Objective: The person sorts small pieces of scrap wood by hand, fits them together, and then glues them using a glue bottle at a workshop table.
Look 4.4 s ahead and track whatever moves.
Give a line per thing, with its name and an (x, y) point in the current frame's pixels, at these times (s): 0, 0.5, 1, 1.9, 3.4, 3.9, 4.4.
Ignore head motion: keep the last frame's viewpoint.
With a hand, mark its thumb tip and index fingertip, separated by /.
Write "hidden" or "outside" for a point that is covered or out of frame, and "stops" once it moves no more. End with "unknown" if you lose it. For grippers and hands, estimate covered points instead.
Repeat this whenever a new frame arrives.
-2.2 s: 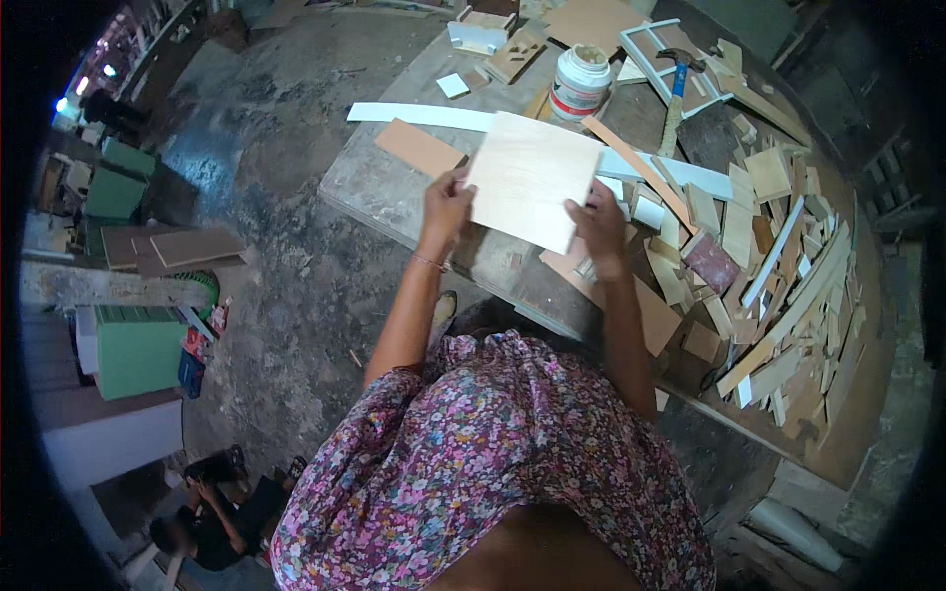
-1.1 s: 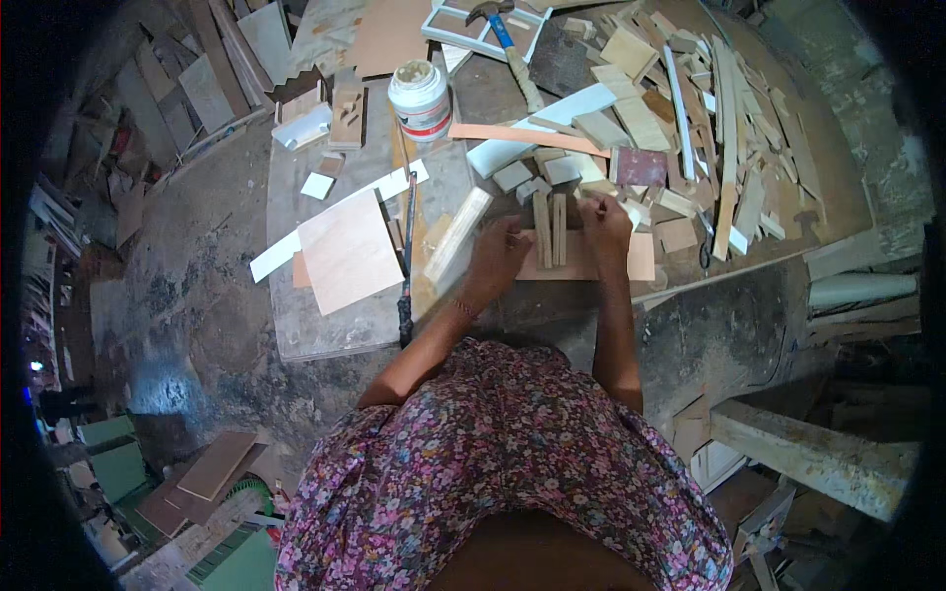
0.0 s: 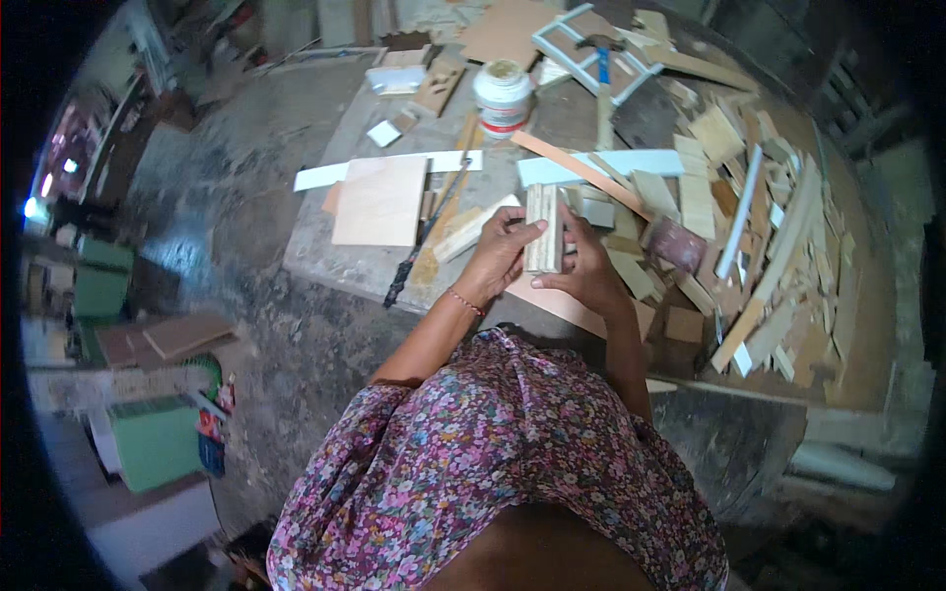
short plywood strip: (535, 228) (438, 200) (461, 117) (465, 80) (417, 59) (413, 68) (408, 73)
short plywood strip: (551, 228) (470, 198) (448, 183) stops
thin glue applicator stick: hidden hidden (510, 76) (507, 72) (425, 92) (429, 97) (427, 104)
left hand: (541, 225)/(530, 216) (446, 197)/(439, 191) (461, 111)/(476, 116) (466, 81)/(477, 83) (406, 56)/(436, 57) (412, 62)/(434, 68) (409, 65)/(431, 71)
right hand: (535, 285)/(561, 204) (465, 209)/(477, 184) (507, 86)/(522, 78) (509, 74)/(516, 65) (432, 97)/(436, 86) (433, 99)/(436, 91) (427, 103)/(430, 100)

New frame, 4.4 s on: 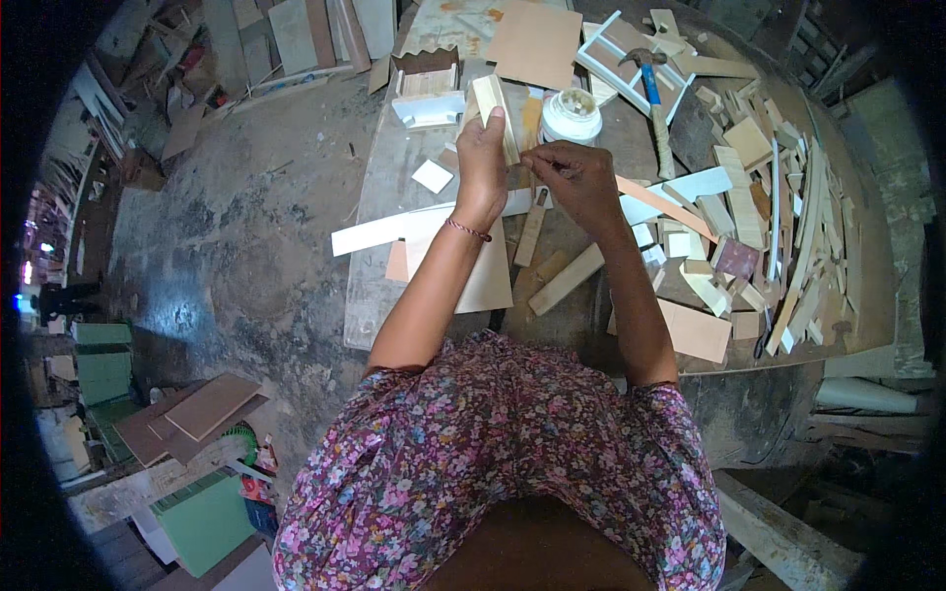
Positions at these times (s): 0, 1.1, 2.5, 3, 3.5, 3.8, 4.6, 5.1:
short plywood strip: (497, 121) (454, 233) (464, 244) (459, 244) (455, 235) (462, 229) (472, 217) (477, 214)
short plywood strip: (529, 232) (523, 233) (474, 247) (472, 244) (471, 242) (476, 257) stops
thin glue applicator stick: (529, 161) hidden hidden hidden hidden (484, 249) (512, 264) (521, 260)
left hand: (493, 109)/(512, 114) (464, 239)/(451, 242) (471, 251)/(456, 241) (458, 243)/(461, 242) (453, 225)/(465, 234) (451, 220)/(471, 226) (462, 210)/(473, 207) (470, 208)/(473, 209)
right hand: (531, 161)/(530, 155) (520, 227)/(538, 210) (476, 255)/(475, 231) (476, 262)/(482, 230) (485, 261)/(485, 230) (483, 256)/(481, 238) (504, 261)/(503, 252) (513, 257)/(511, 249)

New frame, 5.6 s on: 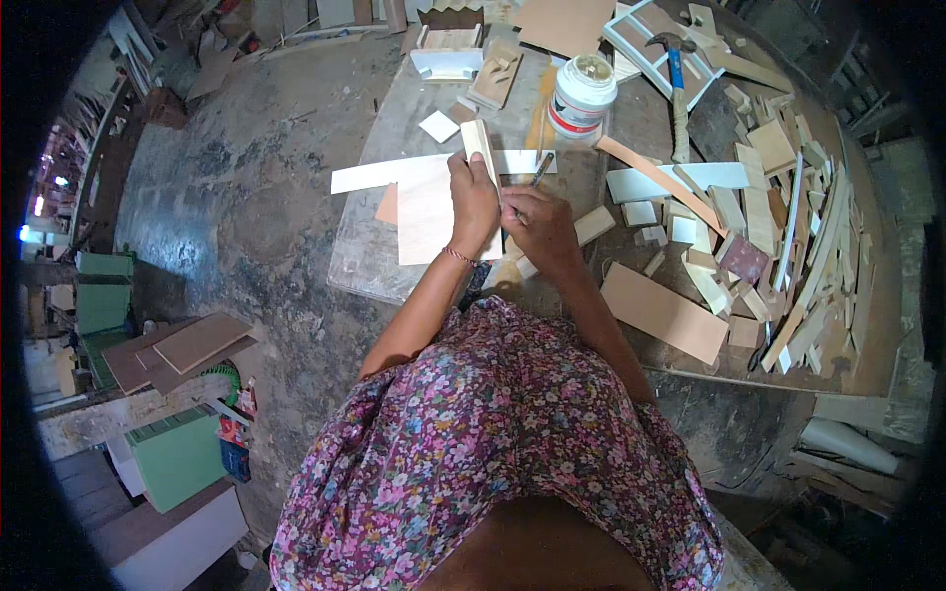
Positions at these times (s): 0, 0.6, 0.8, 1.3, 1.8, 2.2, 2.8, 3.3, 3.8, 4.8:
short plywood strip: (480, 163) (495, 168) (521, 177) (521, 189) (522, 196) (520, 195) (522, 203) (496, 177) (485, 177) (487, 173)
thin glue applicator stick: (514, 211) (526, 183) (530, 174) (540, 149) (542, 155) (540, 157) (542, 166) (519, 199) (520, 213) (522, 207)
left hand: (476, 155)/(475, 155) (488, 160)/(495, 161) (504, 165)/(521, 169) (515, 170)/(534, 179) (519, 177)/(527, 181) (519, 176)/(524, 178) (522, 182)/(533, 190) (496, 154)/(505, 167) (483, 154)/(490, 167) (486, 153)/(490, 164)
right hand: (507, 210)/(506, 197) (524, 208)/(522, 197) (554, 166)/(550, 153) (543, 154)/(546, 143) (542, 168)/(548, 154) (535, 167)/(545, 156) (538, 177)/(550, 167) (525, 192)/(530, 189) (516, 214)/(513, 208) (514, 207)/(514, 193)

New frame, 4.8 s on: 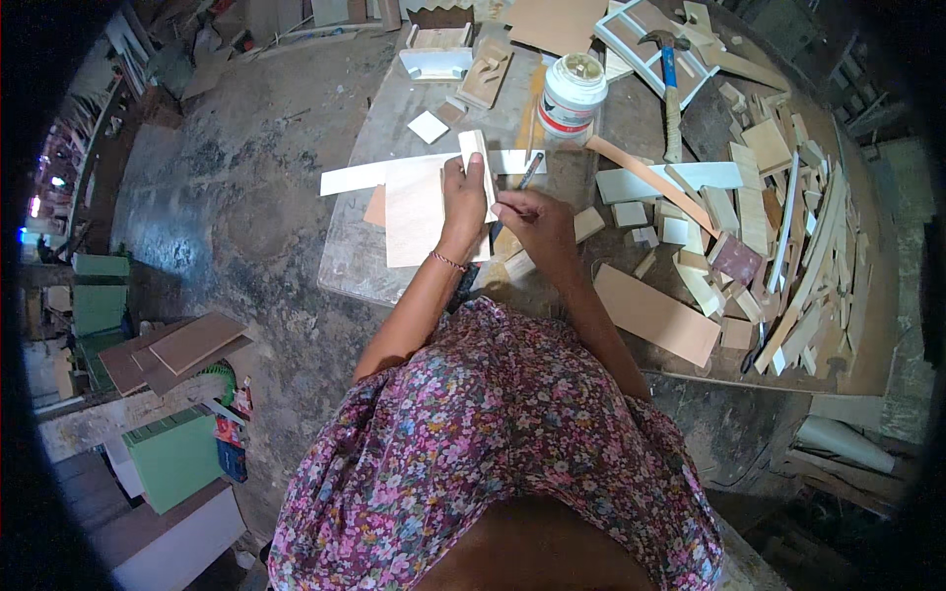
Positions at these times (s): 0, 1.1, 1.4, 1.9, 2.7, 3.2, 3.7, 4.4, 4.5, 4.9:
short plywood strip: (477, 174) (431, 196) (422, 204) (408, 216) (411, 206) (416, 209) (418, 202) (447, 182) (463, 185) (550, 238)
longer pale plywood bar: (554, 244) (554, 244) (555, 244) (494, 204) (419, 199) (396, 208) (400, 203) (451, 192) (471, 200) (572, 266)
left hand: (476, 154)/(480, 165) (433, 190)/(418, 190) (423, 199)/(408, 198) (409, 209)/(394, 207) (415, 205)/(400, 203) (417, 210)/(411, 206) (420, 211)/(412, 206) (444, 200)/(449, 185) (461, 204)/(470, 188) (551, 250)/(563, 235)
right hand: (503, 209)/(504, 195) (524, 228)/(533, 216) (543, 253)/(570, 225) (507, 219)/(544, 172) (444, 209)/(466, 173) (424, 224)/(435, 200) (417, 232)/(431, 207) (446, 223)/(472, 202) (462, 224)/(488, 206) (542, 263)/(570, 253)

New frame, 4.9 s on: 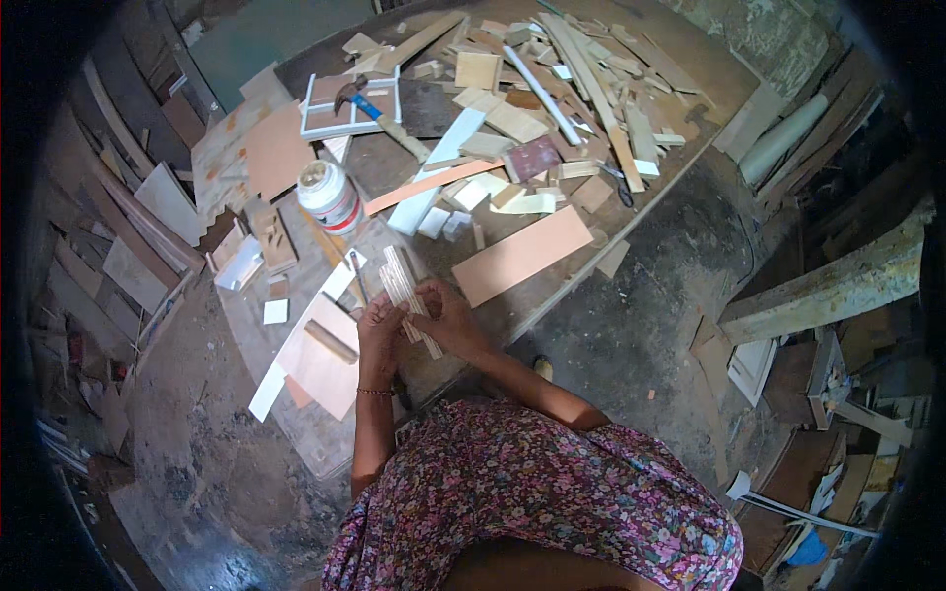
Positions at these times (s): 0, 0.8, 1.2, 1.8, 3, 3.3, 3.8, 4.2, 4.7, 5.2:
short plywood strip: (398, 300) (545, 192) (530, 178) (523, 185) stops
longer pale plywood bar: (414, 300) (569, 195) (570, 156) (584, 97) (535, 86) (550, 80) (560, 78) (570, 79) (584, 76) (594, 86)
thick square wood block: (477, 71) (477, 71) (477, 71) (477, 71) (477, 71) (472, 64) (531, 66) (536, 57) stops
wide striped wood plank: (506, 118) (506, 118) (506, 118) (506, 118) (506, 118) (506, 118) (506, 118) (499, 111) (475, 111) (487, 116)
left hand: (405, 305)/(404, 288) (550, 192)/(540, 187) (524, 166)/(508, 163) (584, 106)/(574, 112) (497, 81)/(488, 78) (495, 77)/(488, 75) (562, 90)/(556, 81) (525, 126)/(512, 118) (493, 128)/(482, 126) (512, 133)/(501, 136)
right hand: (413, 319)/(421, 293) (566, 210)/(564, 194) (570, 167)/(565, 159) (584, 101)/(578, 99) (535, 87)/(528, 88) (547, 84)/(546, 81) (561, 81)/(555, 78) (569, 79)/(563, 78) (582, 79)/(577, 76) (595, 87)/(585, 85)

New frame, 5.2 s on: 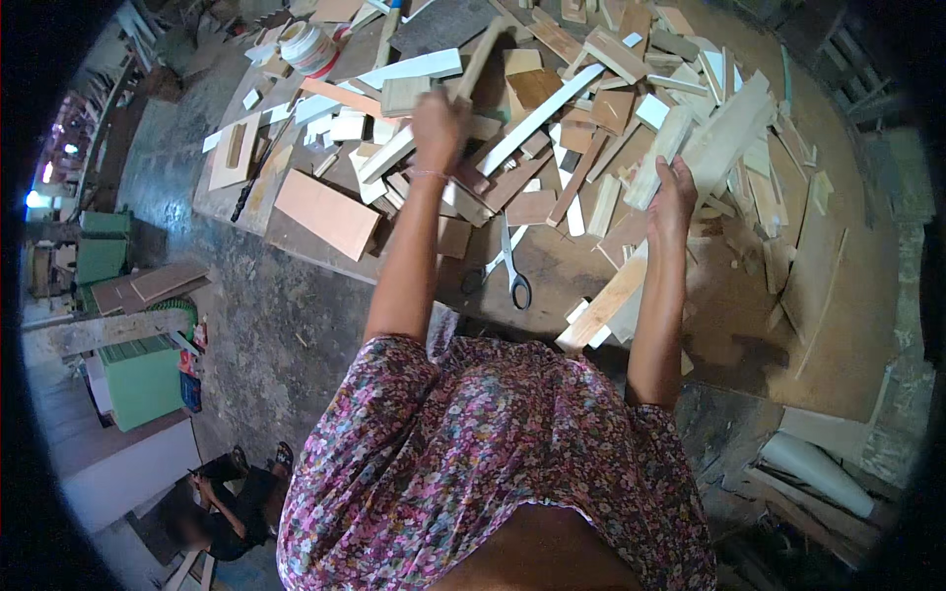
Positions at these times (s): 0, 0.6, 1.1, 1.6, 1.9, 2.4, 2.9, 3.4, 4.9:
longer pale plywood bar: (659, 157) (566, 149) (530, 136) (492, 121) (394, 156) (342, 207) (343, 212) (346, 207) (342, 192)
wide striped wood plank: (476, 69) (493, 85) stops
small wood offcut: (482, 129) (482, 129) (477, 112) (438, 115) (347, 155) (334, 212) (340, 212) (337, 204) (332, 193)
left hand: (466, 104)/(452, 98) (441, 107)/(443, 104) (463, 117)/(468, 111) (425, 116)/(419, 101) (348, 172)/(339, 166) (342, 229)/(334, 225) (339, 215)/(336, 215) (335, 211)/(336, 201) (329, 212)/(340, 171)
right hand: (660, 160)/(662, 150) (574, 152)/(569, 140) (536, 137)/(536, 131) (505, 118)/(498, 112) (398, 160)/(401, 145) (346, 211)/(354, 204) (346, 210)/(352, 204) (346, 214)/(352, 200) (331, 214)/(356, 176)

